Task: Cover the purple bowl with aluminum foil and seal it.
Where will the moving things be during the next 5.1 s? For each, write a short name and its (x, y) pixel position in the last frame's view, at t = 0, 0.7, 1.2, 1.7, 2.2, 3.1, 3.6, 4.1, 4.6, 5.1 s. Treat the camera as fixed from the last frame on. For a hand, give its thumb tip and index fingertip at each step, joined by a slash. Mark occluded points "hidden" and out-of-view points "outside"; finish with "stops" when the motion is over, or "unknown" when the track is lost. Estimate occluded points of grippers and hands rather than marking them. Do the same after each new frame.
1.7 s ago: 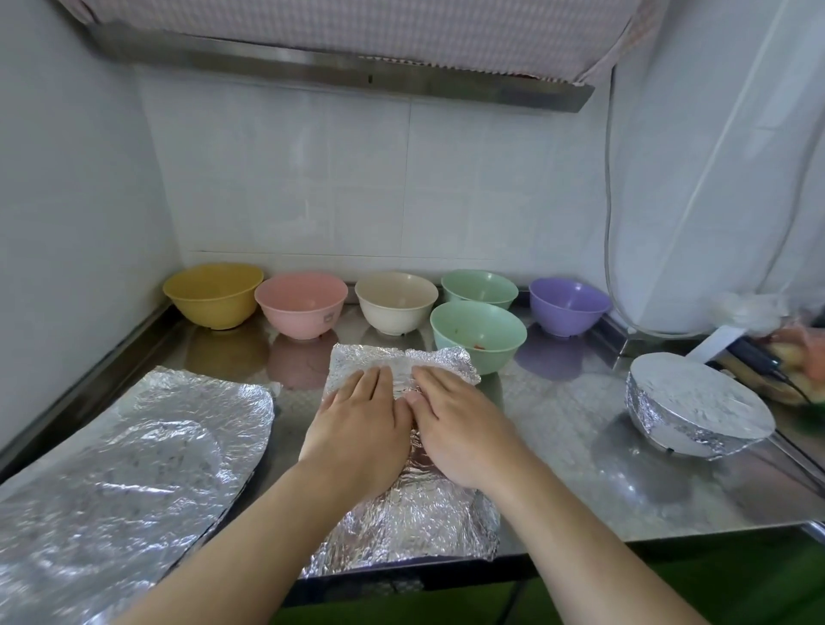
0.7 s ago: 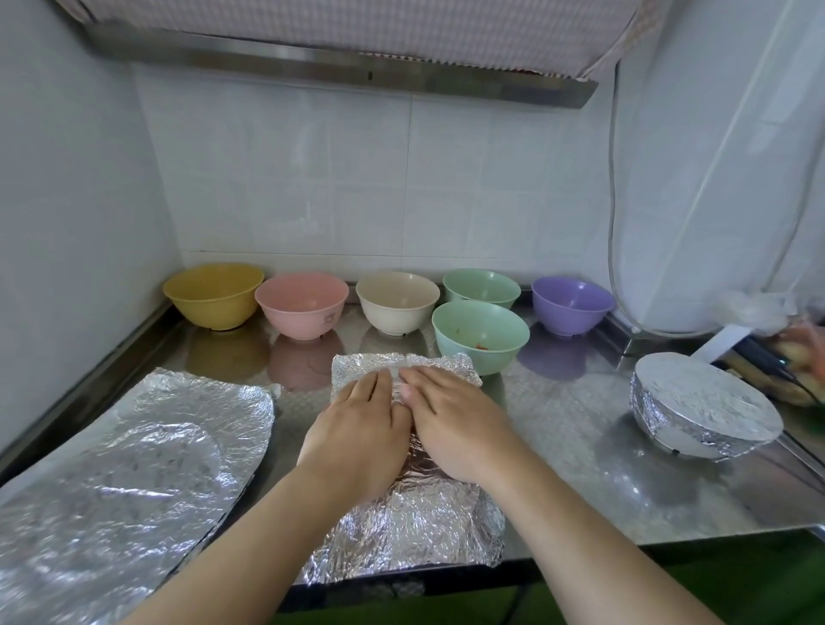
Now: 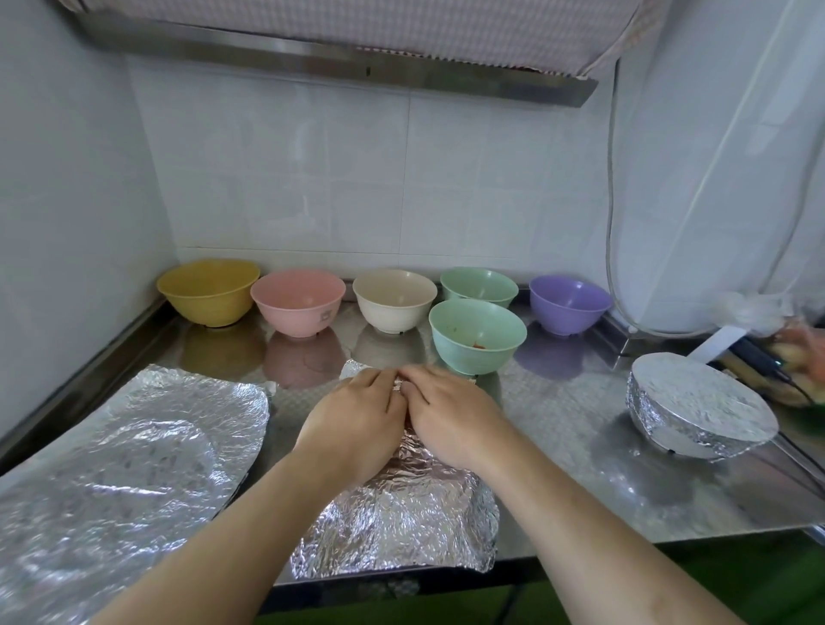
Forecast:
crinkled aluminum foil sheet: (401, 469) (397, 473) (402, 454) (388, 452) (391, 449) (398, 451) (400, 451) (404, 450) (410, 443) (404, 443)
left hand: (377, 413)/(375, 408) (379, 386)/(384, 398) (435, 468)/(368, 359) (439, 509)/(365, 370) (420, 544)/(368, 368) (381, 373)/(395, 375) (375, 370)/(392, 365) (379, 375)/(378, 399) (388, 400)/(370, 385) (444, 504)/(353, 375)
right hand: (409, 381)/(404, 394) (421, 403)/(421, 394) (427, 421)/(426, 395) (410, 404)/(429, 364) (410, 423)/(432, 360) (419, 409)/(420, 394) (426, 389)/(423, 387) (435, 387)/(430, 385) (433, 409)/(449, 378) (446, 410)/(457, 377)

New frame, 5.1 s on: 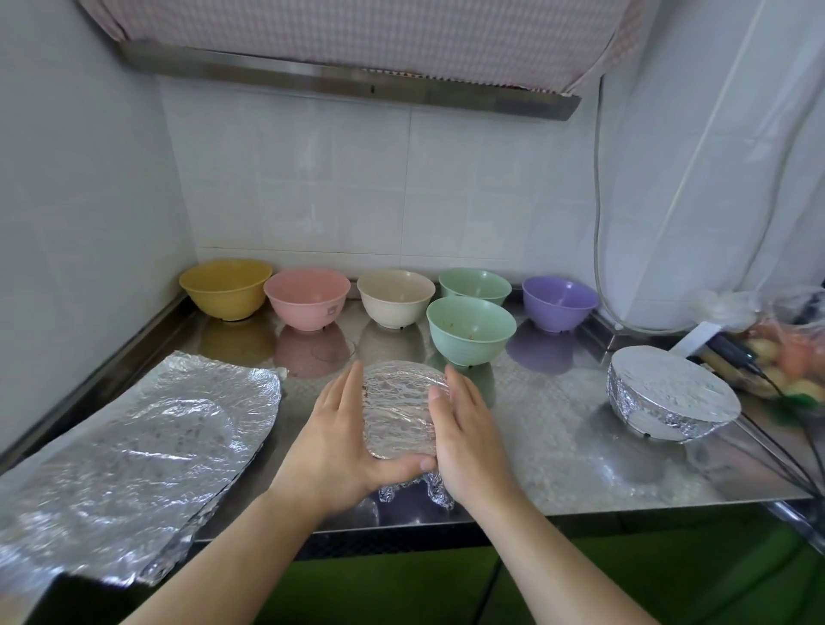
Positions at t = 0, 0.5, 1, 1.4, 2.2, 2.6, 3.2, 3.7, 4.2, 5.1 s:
crinkled aluminum foil sheet: (400, 416) (399, 414) (407, 414) (407, 413) (406, 412) (409, 408) (404, 405) (406, 402) (408, 399) (409, 392)
left hand: (432, 462)/(356, 358) (429, 470)/(356, 357) (419, 485)/(353, 355) (414, 478)/(351, 364) (408, 462)/(403, 451) (392, 459)/(392, 446) (399, 455)/(392, 445) (406, 455)/(393, 445) (401, 464)/(397, 433) (416, 450)/(401, 435)
right hand: (437, 388)/(449, 362) (433, 399)/(460, 365) (411, 459)/(466, 374) (412, 466)/(460, 369) (424, 454)/(433, 452) (436, 450)/(446, 447) (426, 447)/(433, 446) (425, 445)/(430, 447) (450, 429)/(447, 423) (432, 435)/(442, 436)

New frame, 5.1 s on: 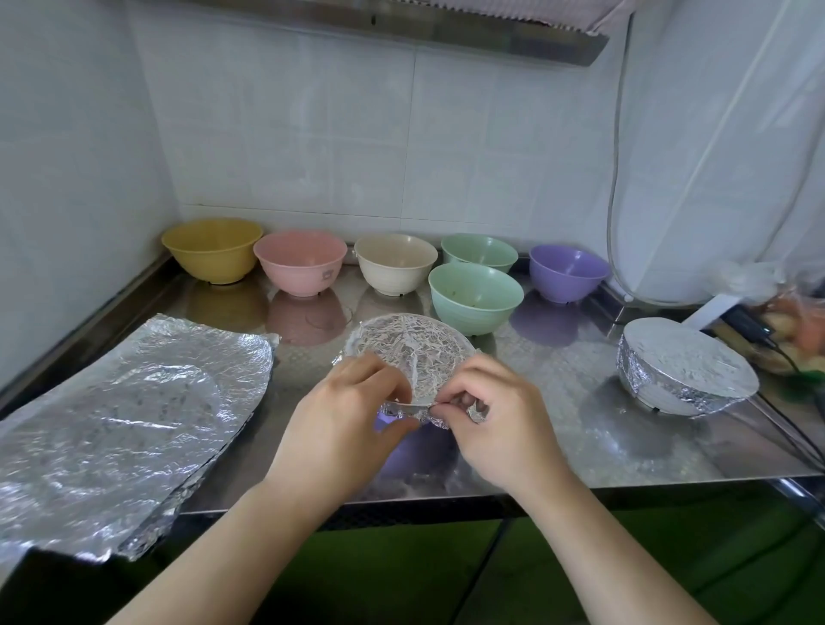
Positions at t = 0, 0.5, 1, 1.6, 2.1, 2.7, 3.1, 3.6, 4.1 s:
left hand: (418, 422)/(401, 406) (397, 412)/(386, 400) (415, 409)/(397, 399) (416, 409)/(397, 395) (422, 416)/(399, 398) (407, 417)/(392, 394) (401, 418)/(384, 391) (401, 396)/(388, 391) (394, 414)/(386, 389)
right hand: (435, 406)/(446, 407) (455, 407)/(457, 399) (443, 420)/(449, 399) (427, 425)/(448, 399) (428, 419)/(449, 400) (421, 405)/(446, 395) (414, 401)/(437, 394) (433, 396)/(445, 391) (417, 404)/(438, 389)

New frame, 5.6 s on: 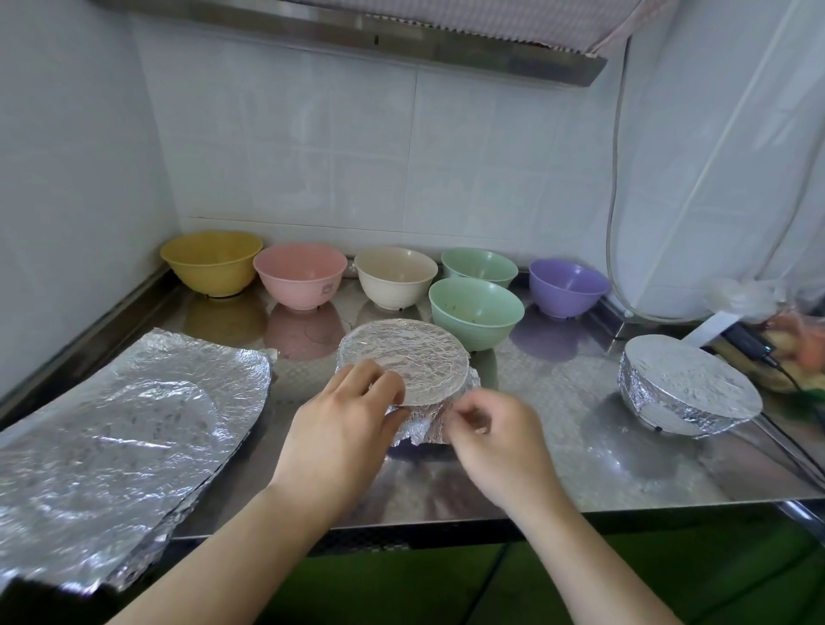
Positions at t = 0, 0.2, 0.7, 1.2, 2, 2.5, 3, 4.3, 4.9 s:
left hand: (402, 414)/(390, 407) (408, 419)/(397, 407) (407, 448)/(395, 409) (412, 419)/(399, 405) (403, 413)/(398, 402) (403, 415)/(394, 402) (407, 406)/(397, 390) (405, 438)/(370, 407) (391, 437)/(358, 391)
right hand: (447, 417)/(449, 430) (435, 420)/(443, 401) (426, 417)/(445, 403) (429, 408)/(446, 406) (433, 404)/(438, 406) (421, 421)/(436, 405) (457, 370)/(461, 356) (423, 425)/(438, 409) (426, 409)/(437, 408)

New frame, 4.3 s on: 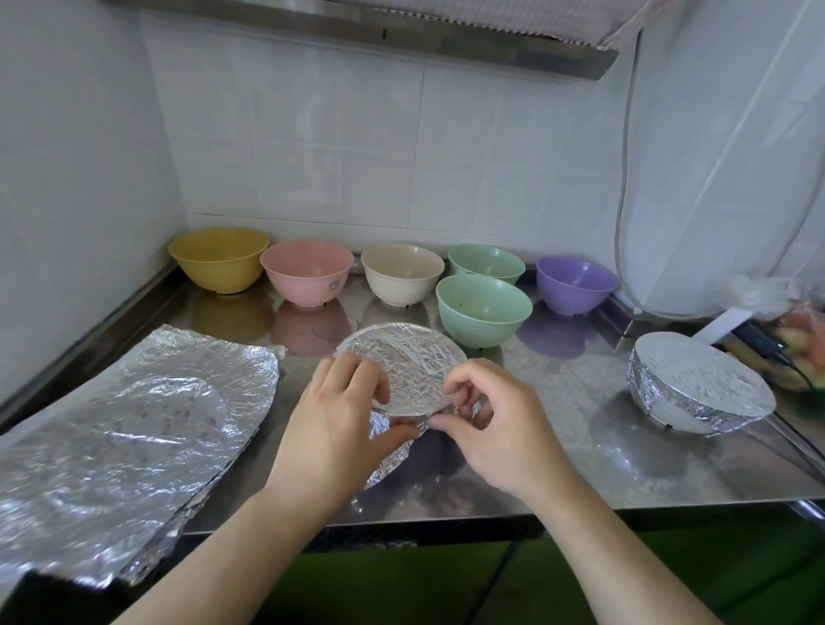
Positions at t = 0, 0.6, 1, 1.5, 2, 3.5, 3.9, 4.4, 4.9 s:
crinkled aluminum foil sheet: (404, 374) (405, 370) (408, 366) (409, 363) (410, 361) (411, 358) (411, 358) stops
purple bowl: (405, 397) (405, 394) (412, 393) (413, 404) (411, 402) (422, 386) stops
left hand: (414, 435)/(379, 403) (401, 434)/(367, 388) (425, 427)/(400, 391) (411, 409)/(397, 402) (400, 413)/(390, 403) (416, 409)/(411, 393) stops
right hand: (433, 422)/(448, 406) (436, 406)/(447, 405) (448, 403)/(451, 400) (427, 407)/(443, 409) (430, 412)/(445, 404) (453, 409)/(464, 408) (435, 417)/(442, 420) (438, 414)/(443, 414) (431, 397)/(450, 417)

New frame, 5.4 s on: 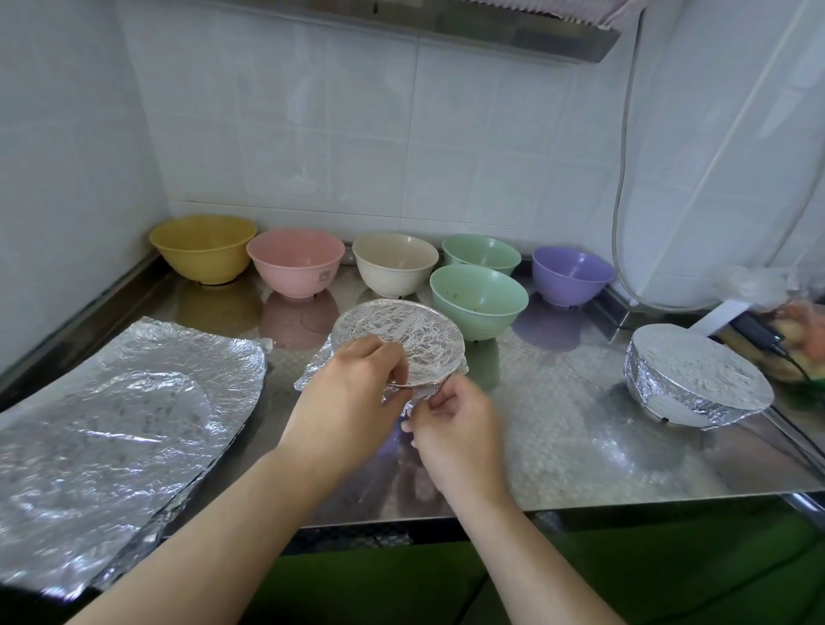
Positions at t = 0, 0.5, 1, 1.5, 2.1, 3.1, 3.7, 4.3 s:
crinkled aluminum foil sheet: (401, 345) (394, 339) (393, 341) (394, 340) (398, 339) (404, 380) stops
purple bowl: (410, 376) (403, 371) (397, 381) (398, 373) (394, 370) (403, 402) stops
left hand: (404, 395)/(397, 382) (397, 387)/(394, 379) (405, 402)/(388, 372) (396, 387)/(383, 371) (374, 339)/(354, 327) (429, 454)/(341, 326) (429, 478)/(345, 320) (438, 450)/(353, 328)
right hand: (420, 412)/(422, 411) (432, 398)/(419, 401) (427, 386)/(431, 370) (422, 376)/(427, 375) (447, 335)/(437, 325) (462, 424)/(462, 373) (448, 430)/(467, 401) (447, 425)/(457, 445)

